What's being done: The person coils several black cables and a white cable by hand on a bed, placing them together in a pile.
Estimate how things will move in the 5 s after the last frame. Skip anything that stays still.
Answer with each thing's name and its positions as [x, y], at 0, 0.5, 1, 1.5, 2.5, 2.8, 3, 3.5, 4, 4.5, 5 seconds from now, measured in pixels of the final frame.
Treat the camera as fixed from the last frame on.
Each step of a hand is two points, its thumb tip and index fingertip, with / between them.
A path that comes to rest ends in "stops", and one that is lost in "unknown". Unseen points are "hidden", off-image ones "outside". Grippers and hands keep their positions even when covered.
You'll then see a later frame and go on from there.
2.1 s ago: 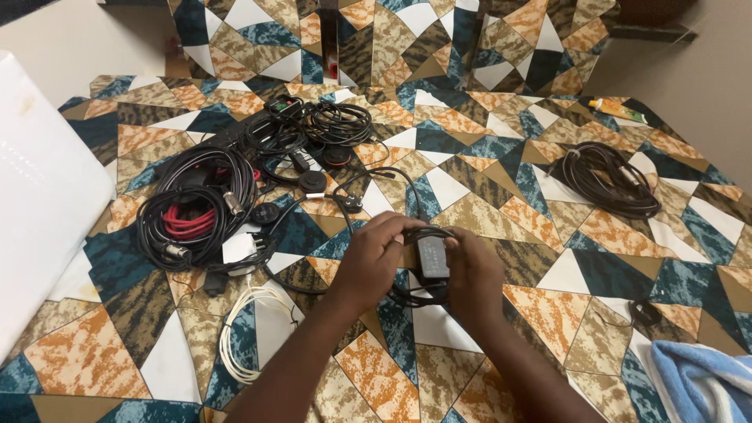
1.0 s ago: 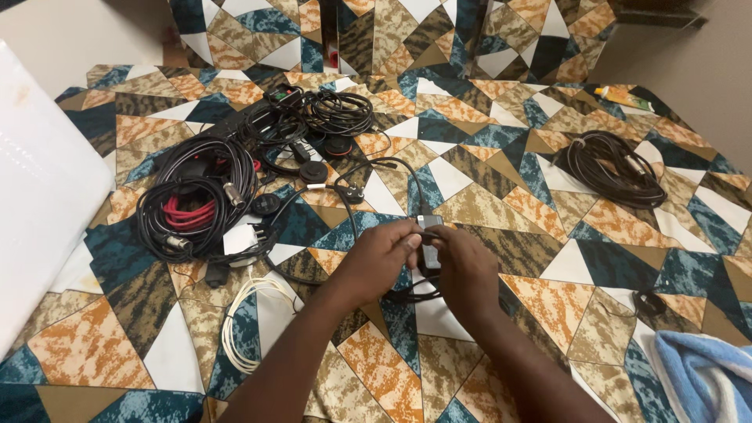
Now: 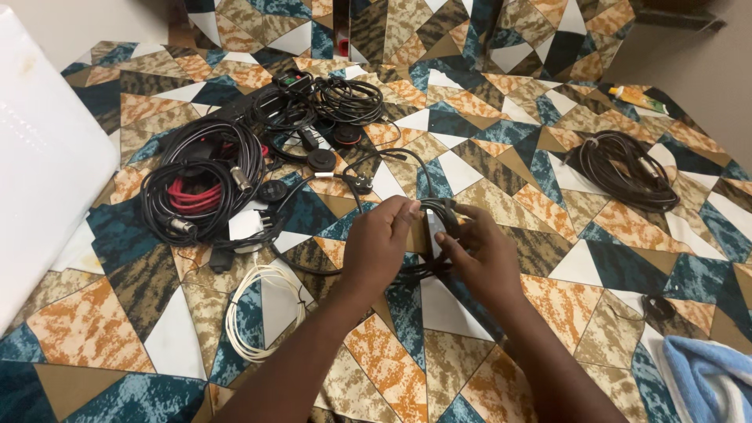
black power adapter cable: [428, 241] [431, 241] [441, 243] [442, 240] [455, 252] [451, 252] [454, 263] [467, 272] [457, 253] [436, 241] [442, 243]
left hand: [415, 201]/[414, 214] [419, 203]/[420, 211] [433, 212]/[435, 225] [431, 210]/[434, 220] [461, 243]/[456, 241] [455, 240]/[448, 241] [461, 254]/[456, 253] [467, 262]/[468, 258] [445, 225]/[453, 230] [426, 210]/[429, 218] [431, 206]/[434, 218]
right hand: [440, 237]/[457, 210] [435, 256]/[426, 259] [462, 242]/[469, 266] [476, 236]/[484, 229] [530, 246]/[535, 242] [510, 272]/[509, 271] [549, 310]/[543, 313] [473, 238]/[471, 251] [507, 233]/[494, 218] [462, 256]/[485, 184] [458, 229]/[470, 216]

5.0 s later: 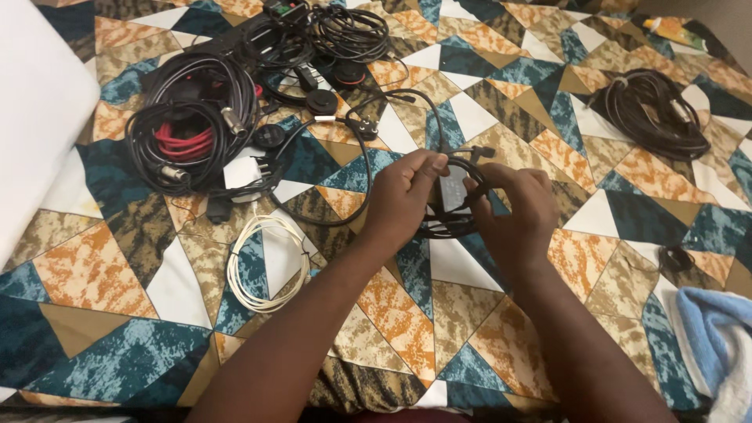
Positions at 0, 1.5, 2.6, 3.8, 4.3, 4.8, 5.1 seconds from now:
black power adapter cable: [452, 197] [472, 202] [468, 226] [459, 226] [470, 219] [480, 230] [477, 245]
left hand: [443, 157]/[445, 171] [471, 187]/[471, 177] [467, 187]/[473, 185] [461, 180]/[461, 184] [464, 184]/[470, 187] [484, 205]/[487, 207] [486, 216]/[484, 225]
right hand: [470, 183]/[486, 169] [550, 157]/[549, 157] [447, 202]/[436, 217] [465, 197]/[471, 193] [493, 181]/[496, 177] [510, 173]/[510, 168] [511, 171]/[508, 168]

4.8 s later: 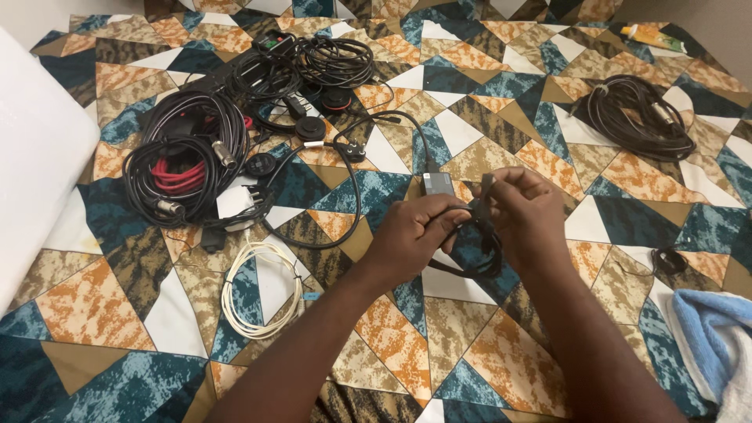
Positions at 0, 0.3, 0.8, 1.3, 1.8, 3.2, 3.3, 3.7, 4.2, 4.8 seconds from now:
black power adapter cable: [465, 241] [463, 256] [461, 242] [454, 239] [436, 233] [460, 236] [461, 237] [455, 239] [437, 231] [438, 234]
left hand: [465, 217]/[469, 218] [468, 227]/[468, 236] [454, 207]/[464, 207] [446, 196]/[449, 200] [434, 192]/[441, 192] [460, 212]/[459, 206] [460, 209]/[457, 202] [451, 204]/[457, 201] [429, 192]/[435, 195] [436, 191]/[429, 201]
right hand: [491, 183]/[491, 178] [491, 182]/[489, 179] [473, 199]/[465, 212] [450, 216]/[443, 229] [438, 229]/[430, 217] [461, 199]/[457, 213] [459, 205]/[453, 214] [460, 215]/[456, 223] [435, 233]/[428, 222] [437, 220]/[438, 214]

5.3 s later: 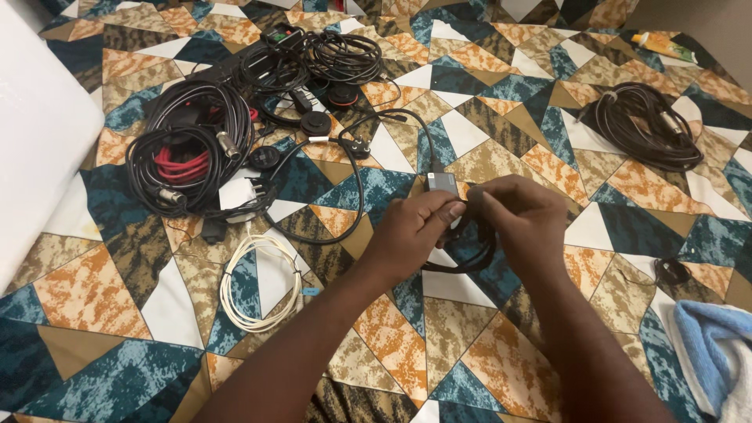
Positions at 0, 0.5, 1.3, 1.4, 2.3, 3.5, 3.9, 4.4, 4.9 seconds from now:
black power adapter cable: [458, 239] [462, 237] [459, 245] [458, 245] [460, 253] [439, 222] [435, 223] [434, 230] [450, 232]
left hand: [458, 206]/[461, 210] [456, 215]/[463, 204] [449, 223]/[459, 200] [451, 222]/[462, 208] [452, 220]/[461, 203] [429, 207]/[439, 180] [433, 216]/[440, 160] [432, 219]/[440, 163] [433, 227]/[460, 177]
right hand: [478, 196]/[476, 192] [484, 188]/[480, 197] [480, 192]/[478, 198] [482, 191]/[480, 199] [463, 204]/[460, 228] [437, 225]/[442, 225] [429, 230]/[432, 229] [447, 231]/[440, 208] [477, 197]/[477, 198]

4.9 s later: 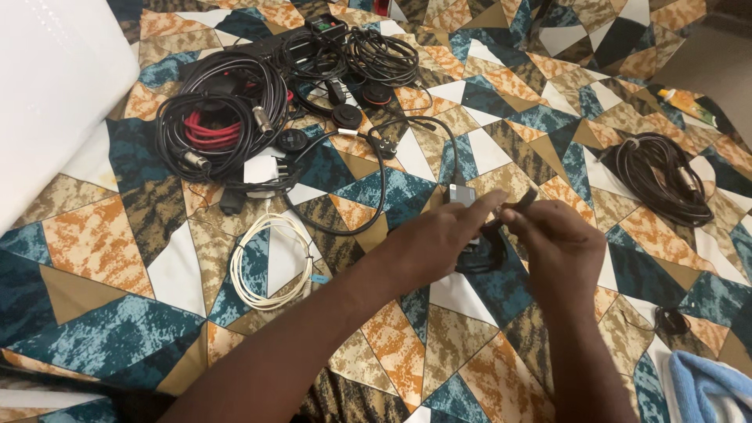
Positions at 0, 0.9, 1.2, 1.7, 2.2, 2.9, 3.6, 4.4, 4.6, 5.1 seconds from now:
black power adapter cable: [476, 244] [474, 247] [459, 241] [457, 256] [458, 263] [472, 260] [458, 253] [458, 251] [458, 256] [464, 261]
left hand: [459, 236]/[496, 192] [481, 221]/[484, 204] [444, 206]/[453, 194] [452, 213]/[452, 209] [447, 225]/[466, 218] [471, 232]/[490, 217] [449, 215]/[451, 210] [453, 217]/[466, 195] [453, 218]/[460, 209] [459, 226]/[471, 215]
right hand: [509, 215]/[508, 215] [489, 219]/[476, 234] [489, 217]/[494, 214] [459, 233]/[458, 233] [470, 233]/[477, 229] [499, 219]/[507, 240] [473, 231]/[486, 217] [465, 233]/[469, 230] [467, 231]/[473, 228] [475, 227]/[479, 217]

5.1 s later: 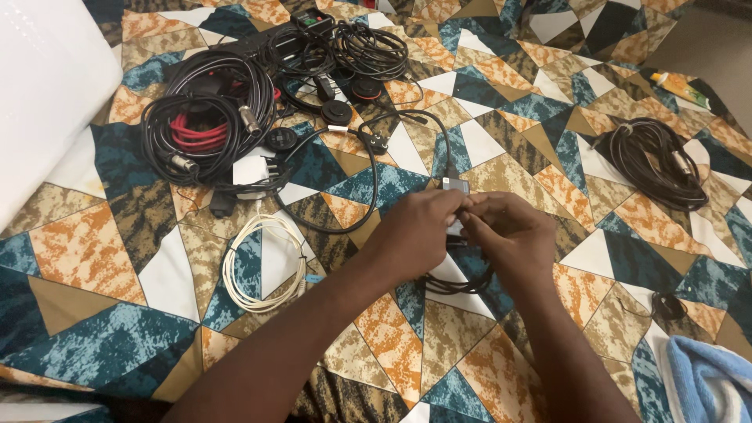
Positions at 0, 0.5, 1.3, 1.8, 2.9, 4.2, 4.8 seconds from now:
black power adapter cable: [456, 254] [464, 255] [436, 203] [442, 207] [430, 209] [443, 218] [446, 222]
black cable tie strap: [667, 307] [667, 307] [667, 307] [667, 307] hidden [598, 225] [557, 222]
left hand: [450, 219]/[462, 208] [457, 220]/[470, 214] [413, 163]/[412, 158] [422, 163]/[422, 160] [423, 172]/[416, 171] [441, 184]/[438, 181] [445, 188]/[441, 187]
right hand: [466, 219]/[470, 209] [478, 220]/[483, 203] [504, 191]/[464, 199] [486, 201]/[469, 200] [579, 203]/[583, 201] [621, 202]/[611, 201] [567, 195]/[556, 193]

